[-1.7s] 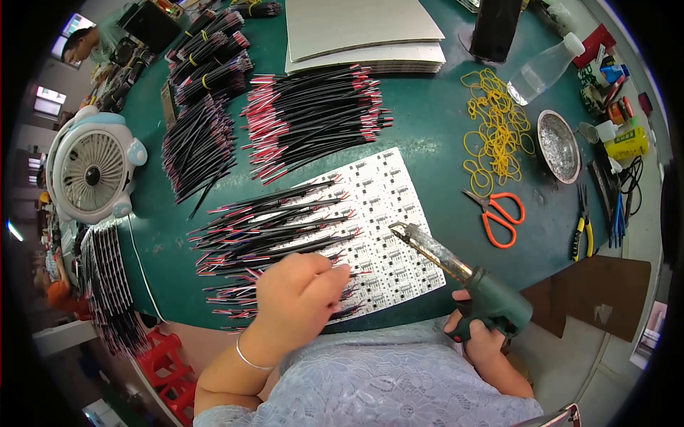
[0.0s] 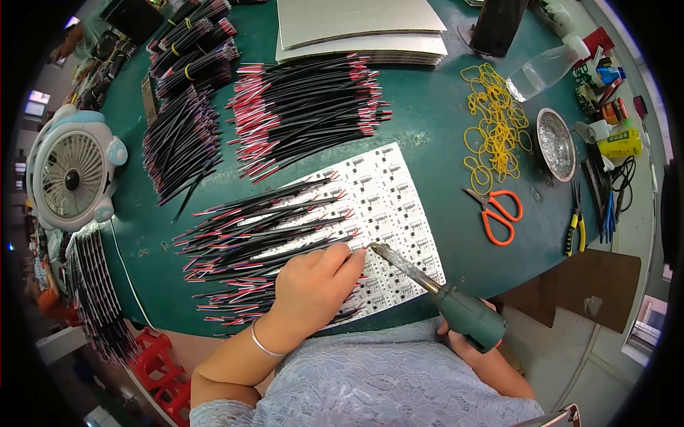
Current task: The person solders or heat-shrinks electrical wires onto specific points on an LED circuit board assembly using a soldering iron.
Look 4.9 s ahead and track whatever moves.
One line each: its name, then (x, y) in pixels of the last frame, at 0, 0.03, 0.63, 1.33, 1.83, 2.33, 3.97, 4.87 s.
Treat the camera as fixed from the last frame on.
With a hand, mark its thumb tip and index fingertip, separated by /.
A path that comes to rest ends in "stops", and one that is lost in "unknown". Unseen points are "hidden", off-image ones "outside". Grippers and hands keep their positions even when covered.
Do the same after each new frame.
green soldering gun: (457, 307) (457, 307) (467, 311) (458, 306) (456, 305) (520, 279) (455, 318) (457, 317)
right hand: (443, 325)/(441, 307) (442, 325)/(441, 308) (445, 328)/(441, 317) (443, 328)/(441, 311) (438, 327)/(439, 313) (496, 303)/(503, 276) (433, 328)/(432, 318) (434, 330)/(436, 316)

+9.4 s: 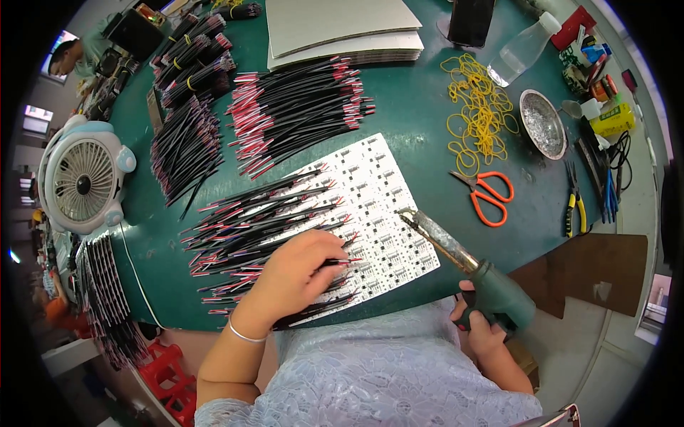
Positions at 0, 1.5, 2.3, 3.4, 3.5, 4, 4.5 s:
green soldering gun: (494, 288) (475, 307) (457, 309) (465, 307) (464, 307) (471, 312) (463, 312)
bunch of black cables with red and white ends: (280, 270) (299, 276) (299, 276) (298, 272) stops
left hand: (336, 270)/(342, 256) (341, 277)/(351, 269) (346, 276)/(360, 262) stops
right hand: (466, 317)/(464, 282) (456, 325)/(453, 317) (444, 327)/(444, 311) (448, 338)/(449, 318) (449, 337)/(450, 316) (447, 336)/(446, 321) (447, 338)/(449, 322)

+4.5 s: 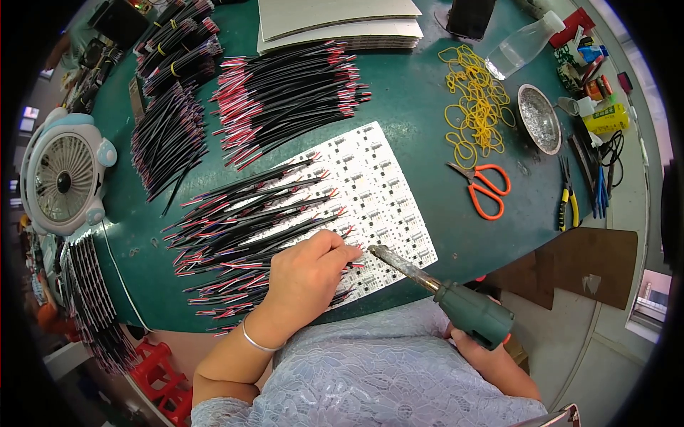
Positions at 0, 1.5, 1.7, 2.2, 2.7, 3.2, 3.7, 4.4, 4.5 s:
green soldering gun: (460, 305) (468, 310) (463, 312) (458, 311) (461, 314) (461, 314) (456, 316) stops
bunch of black cables with red and white ends: (289, 267) (300, 289) (301, 288) (299, 286) stops
left hand: (331, 265)/(354, 255) (351, 288)/(366, 274) (351, 287)/(365, 271) (352, 285)/(364, 270) (350, 284)/(364, 270) stops
right hand: (444, 332)/(446, 316) (449, 327)/(447, 321) (445, 332)/(445, 324) (440, 332)/(441, 321) (443, 332)/(442, 321) (443, 334)/(443, 325) (440, 331)/(438, 320) (442, 337)/(441, 330) (442, 336)/(441, 329)

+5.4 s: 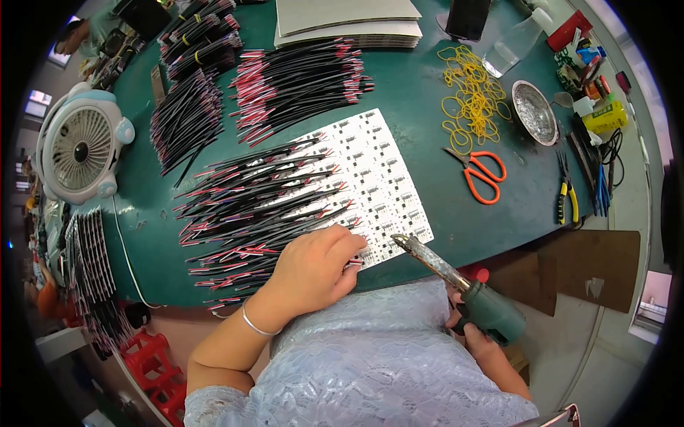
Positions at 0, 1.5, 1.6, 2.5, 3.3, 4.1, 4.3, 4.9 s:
green soldering gun: (483, 303) (457, 307) (457, 307) (462, 310) (465, 312) (465, 313) (510, 281) (524, 220)
bunch of black cables with red and white ends: (294, 257) (309, 264) (309, 264) hidden (306, 264) (305, 266) (304, 268) (287, 62)
left hand: (345, 261)/(360, 247) (363, 270)/(367, 264) (363, 270)/(366, 264) unknown
right hand: (457, 324)/(458, 303) (441, 330)/(442, 316) (441, 329)/(442, 315) (446, 333)/(447, 318) (448, 333)/(446, 323) (449, 336)/(449, 315) (486, 305)/(482, 273) (512, 245)/(506, 214)

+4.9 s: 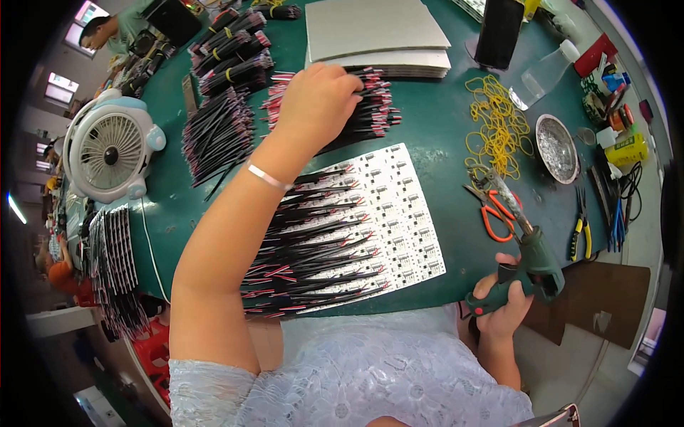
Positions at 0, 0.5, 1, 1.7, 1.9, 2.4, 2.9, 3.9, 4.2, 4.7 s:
green soldering gun: (534, 259) (529, 256) (526, 229) (524, 235) (521, 236) (530, 218) (552, 171) (454, 222) stops
bunch of black cables with red and white ends: (321, 89) (335, 88) hidden hidden hidden hidden hidden hidden hidden hidden
bunch of black cables with purple ends: hidden hidden (215, 125) (161, 172) (204, 142) (169, 204) (302, 160) (309, 184) (309, 183) (310, 178)
left hand: (357, 97)/(357, 90) (366, 95)/(367, 85) (220, 138)/(220, 117) (163, 163)/(166, 160) (216, 131)/(210, 127) (156, 189)/(155, 184) (324, 166)/(336, 151) (336, 188)/(352, 173) stops
right hand: (519, 283)/(519, 251) (516, 280)/(513, 248) (512, 253)/(509, 227) (507, 262)/(503, 236) (504, 264)/(501, 237) (516, 242)/(502, 221) (529, 205)/(523, 165) (442, 251)/(435, 226) (444, 254)/(440, 229) (444, 251)/(441, 224)

